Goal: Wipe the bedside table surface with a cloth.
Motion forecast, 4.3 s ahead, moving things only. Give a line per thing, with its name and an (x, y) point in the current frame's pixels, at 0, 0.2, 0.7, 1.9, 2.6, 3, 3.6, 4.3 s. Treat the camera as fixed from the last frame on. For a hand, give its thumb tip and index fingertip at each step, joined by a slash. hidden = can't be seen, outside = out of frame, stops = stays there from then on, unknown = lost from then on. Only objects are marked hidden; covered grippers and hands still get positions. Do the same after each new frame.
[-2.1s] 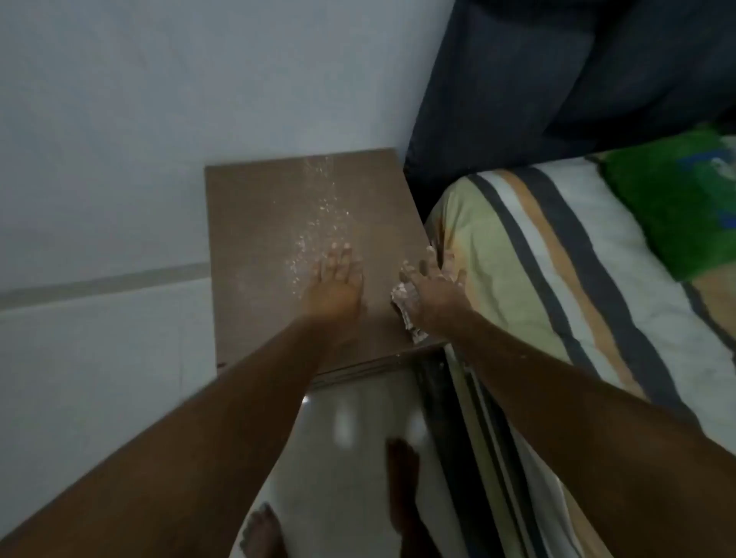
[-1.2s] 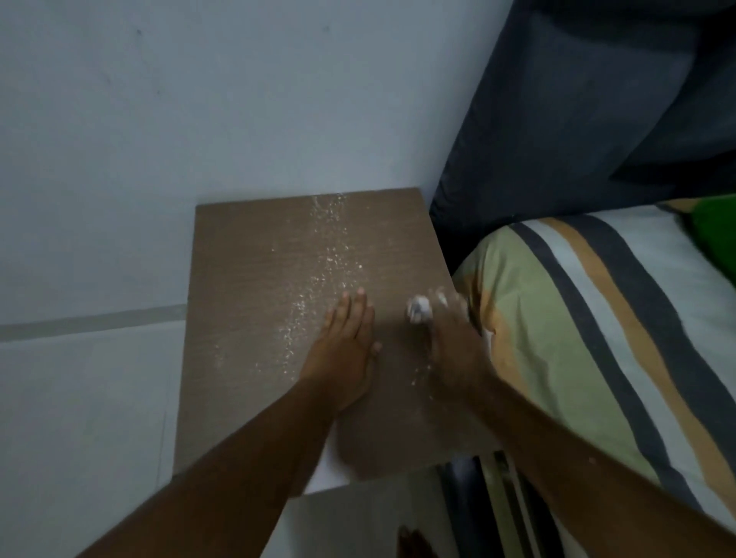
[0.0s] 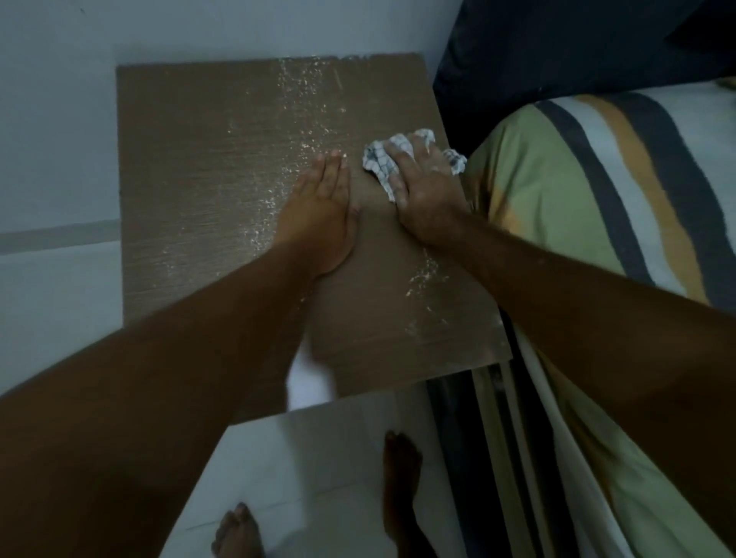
white checkered cloth: (407, 159) (428, 230) (450, 354) (344, 68) (343, 179) (366, 291) (356, 452) (290, 59)
left hand: (355, 201)/(339, 161) (356, 200)/(340, 161) (359, 203)/(343, 163) (266, 151)/(251, 117) (266, 152)/(252, 117) (266, 154)/(253, 119) (264, 152)/(250, 121) (237, 136)/(228, 106)
right hand: (394, 173)/(392, 144) (410, 251)/(410, 217) (454, 388)/(430, 346) (334, 80)/(345, 21) (335, 197)/(322, 175) (355, 314)/(342, 287) (373, 462)/(343, 422) (311, 86)/(297, 23)

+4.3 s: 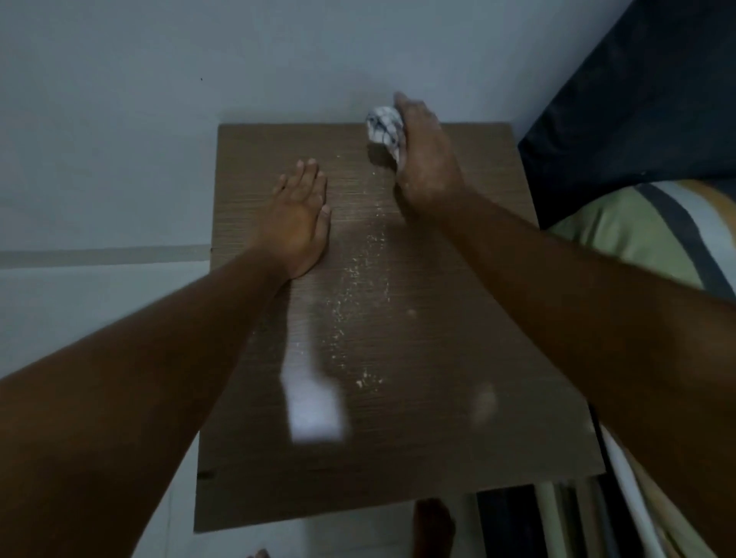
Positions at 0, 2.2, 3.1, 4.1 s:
white checkered cloth: (388, 131) (349, 441) (323, 173) (329, 466)
left hand: (329, 205)/(320, 171) (269, 205)/(262, 170) stops
right hand: (404, 157)/(400, 99) (346, 444)/(330, 398) (313, 181)/(305, 161) (327, 494)/(296, 465)

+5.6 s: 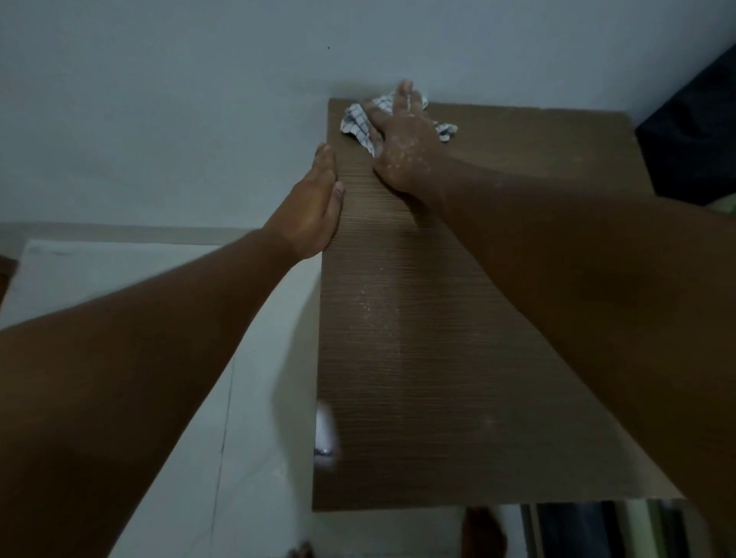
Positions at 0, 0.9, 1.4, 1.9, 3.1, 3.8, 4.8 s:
white checkered cloth: (385, 120) (366, 289) (353, 492) (389, 370) (365, 215) (351, 450) (616, 452)
left hand: (340, 182)/(326, 145) (340, 181)/(345, 152) (340, 182)/(347, 156) (332, 177)/(322, 158) (316, 186)/(332, 179) (324, 211)/(338, 200) (498, 308)/(485, 262)
right hand: (373, 130)/(368, 97) (361, 320)/(338, 281) (378, 527)/(321, 508) (407, 382)/(384, 337) (363, 248)/(344, 210) (362, 489)/(316, 456) (645, 472)/(632, 411)

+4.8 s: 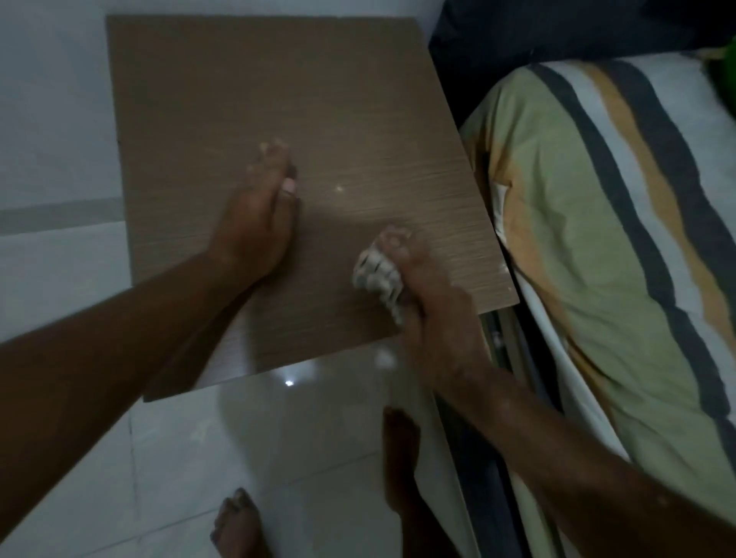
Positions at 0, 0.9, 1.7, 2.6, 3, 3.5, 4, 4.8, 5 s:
white checkered cloth: (379, 276) (466, 250) (466, 288) (392, 114) (373, 229) (343, 361) (229, 147) (164, 77) (185, 110)
left hand: (286, 188)/(279, 155) (411, 249)/(400, 212) (382, 227)/(375, 195) (185, 145)/(170, 125) (172, 152)/(162, 133) (159, 152)/(142, 125) (154, 132)/(136, 105) (146, 131)/(133, 97) (145, 137)/(127, 101)
right hand: (399, 284)/(387, 241) (469, 270)/(463, 234) (488, 299)/(473, 256) (387, 126)/(374, 106) (381, 256)/(352, 228) (336, 384)/(312, 359) (240, 163)/(223, 124) (170, 101)/(138, 79) (194, 133)/(164, 112)

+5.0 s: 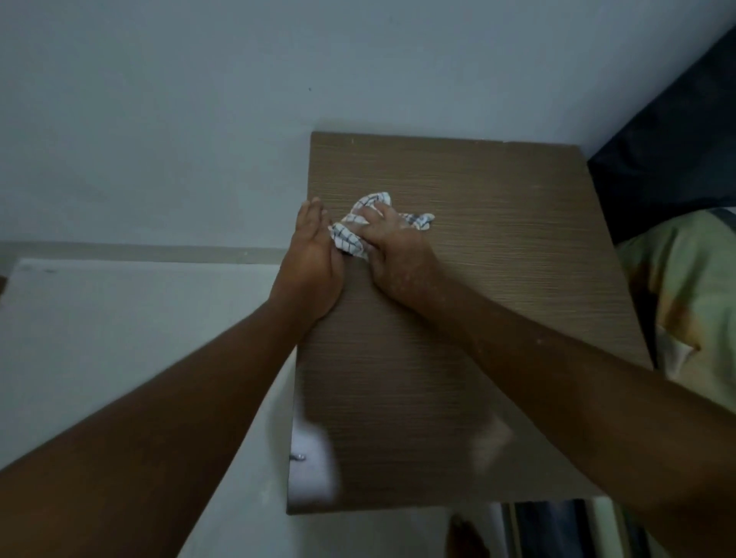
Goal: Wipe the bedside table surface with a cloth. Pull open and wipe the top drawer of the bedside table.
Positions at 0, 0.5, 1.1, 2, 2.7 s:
white checkered cloth: (368, 224) (378, 374) outside outside (452, 549)
left hand: (328, 241)/(319, 208) (334, 237)/(322, 205) (338, 240)/(329, 217) (318, 548)/(299, 509) (313, 518)/(315, 507)
right hand: (372, 245)/(349, 223) (384, 399)/(357, 377) outside outside/(415, 547) (461, 552)/(461, 553)

